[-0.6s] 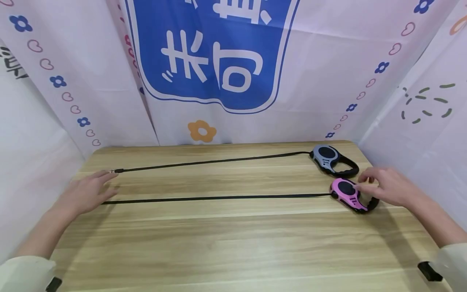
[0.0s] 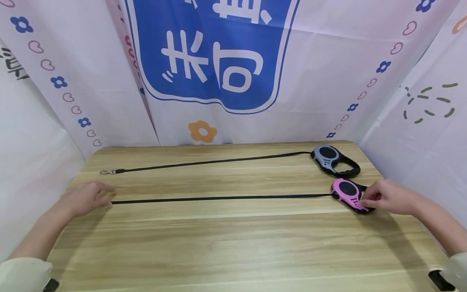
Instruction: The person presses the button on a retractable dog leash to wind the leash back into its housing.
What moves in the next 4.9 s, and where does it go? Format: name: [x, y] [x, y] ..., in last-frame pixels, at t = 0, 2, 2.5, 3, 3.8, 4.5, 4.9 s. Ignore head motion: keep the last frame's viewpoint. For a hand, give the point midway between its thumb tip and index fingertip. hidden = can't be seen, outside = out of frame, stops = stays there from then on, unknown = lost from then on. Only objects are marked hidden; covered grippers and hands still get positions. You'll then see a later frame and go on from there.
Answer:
pink retractable dog leash: [350, 193] [349, 191] [350, 191] [352, 188] [356, 182] [360, 185] [363, 189]
right hand: [355, 205] [354, 211] [359, 209] [362, 202] [364, 186] [369, 178] [367, 174]

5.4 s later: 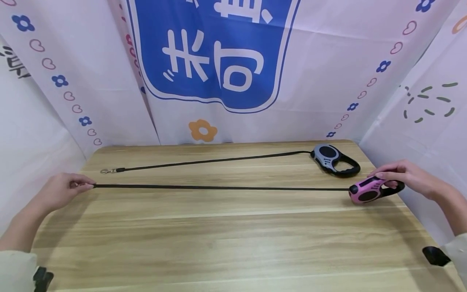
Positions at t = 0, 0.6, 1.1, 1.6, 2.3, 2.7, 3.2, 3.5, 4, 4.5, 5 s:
pink retractable dog leash: [367, 190] [370, 181] [370, 180] [373, 180] [363, 182] [361, 179] [357, 177] stops
left hand: [87, 186] [85, 187] [84, 189] [77, 190] [67, 186] [65, 187] [62, 191] stops
right hand: [367, 176] [373, 169] [374, 168] [377, 167] [363, 168] [362, 167] stops

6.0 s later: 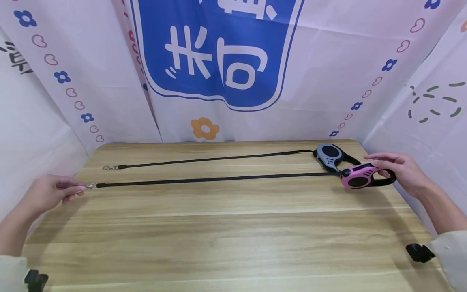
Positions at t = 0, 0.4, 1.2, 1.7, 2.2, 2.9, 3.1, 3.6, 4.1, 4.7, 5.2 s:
pink retractable dog leash: [359, 176] [362, 176] [361, 179] [358, 178] [355, 177] [352, 177] [351, 176] [348, 176] [346, 176] [341, 176] [338, 176]
left hand: [78, 188] [84, 191] [94, 188] [96, 185] [99, 184] [100, 184] [101, 184] [102, 183] [104, 183] [108, 182] [110, 183]
right hand: [362, 160] [364, 159] [362, 161] [360, 160] [355, 160] [354, 160] [352, 161] [349, 160] [347, 160] [342, 161] [338, 161]

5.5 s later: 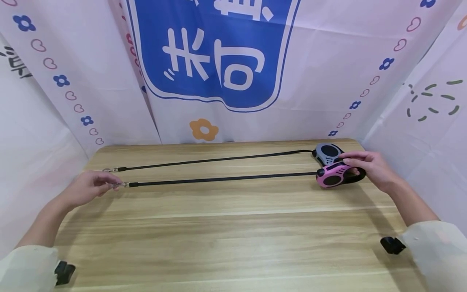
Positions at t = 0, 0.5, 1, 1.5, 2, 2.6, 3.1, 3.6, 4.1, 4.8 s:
pink retractable dog leash: [333, 175] [331, 174] [327, 174] [321, 172] [315, 172] [310, 172] [308, 172] stops
left hand: [111, 184] [112, 184] [114, 183] [117, 182] [119, 182] [122, 181] [126, 181] [128, 181] [133, 181] [134, 180]
right hand: [333, 160] [331, 159] [326, 158] [322, 157] [316, 157] [310, 157] [307, 157] stops

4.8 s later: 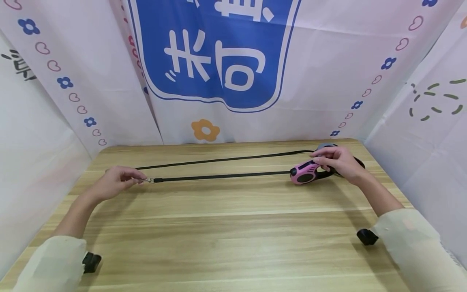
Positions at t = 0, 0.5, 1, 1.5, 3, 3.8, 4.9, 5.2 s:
pink retractable dog leash: [306, 172] [303, 172] [300, 171] [298, 170] [293, 170] [287, 170] [281, 168] [279, 169]
left hand: [136, 181] [140, 181] [143, 181] [146, 179] [162, 176] [168, 174] [174, 173] [175, 174]
right hand: [306, 159] [303, 159] [301, 158] [299, 157] [294, 157] [288, 156] [282, 156] [281, 156]

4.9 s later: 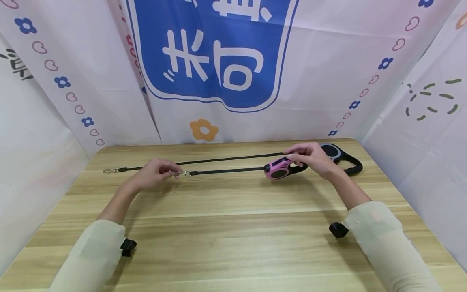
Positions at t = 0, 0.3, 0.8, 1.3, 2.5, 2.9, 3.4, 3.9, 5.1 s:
pink retractable dog leash: [279, 168] [278, 168] [276, 169] [273, 169] [268, 170] [267, 170] [266, 170] [262, 170] [259, 171]
left hand: [173, 173] [174, 173] [175, 176] [177, 177] [185, 177] [189, 176] [193, 176] [197, 176] [206, 174]
right hand: [280, 155] [279, 155] [277, 156] [275, 156] [270, 157] [268, 157] [267, 158] [264, 157] [260, 156]

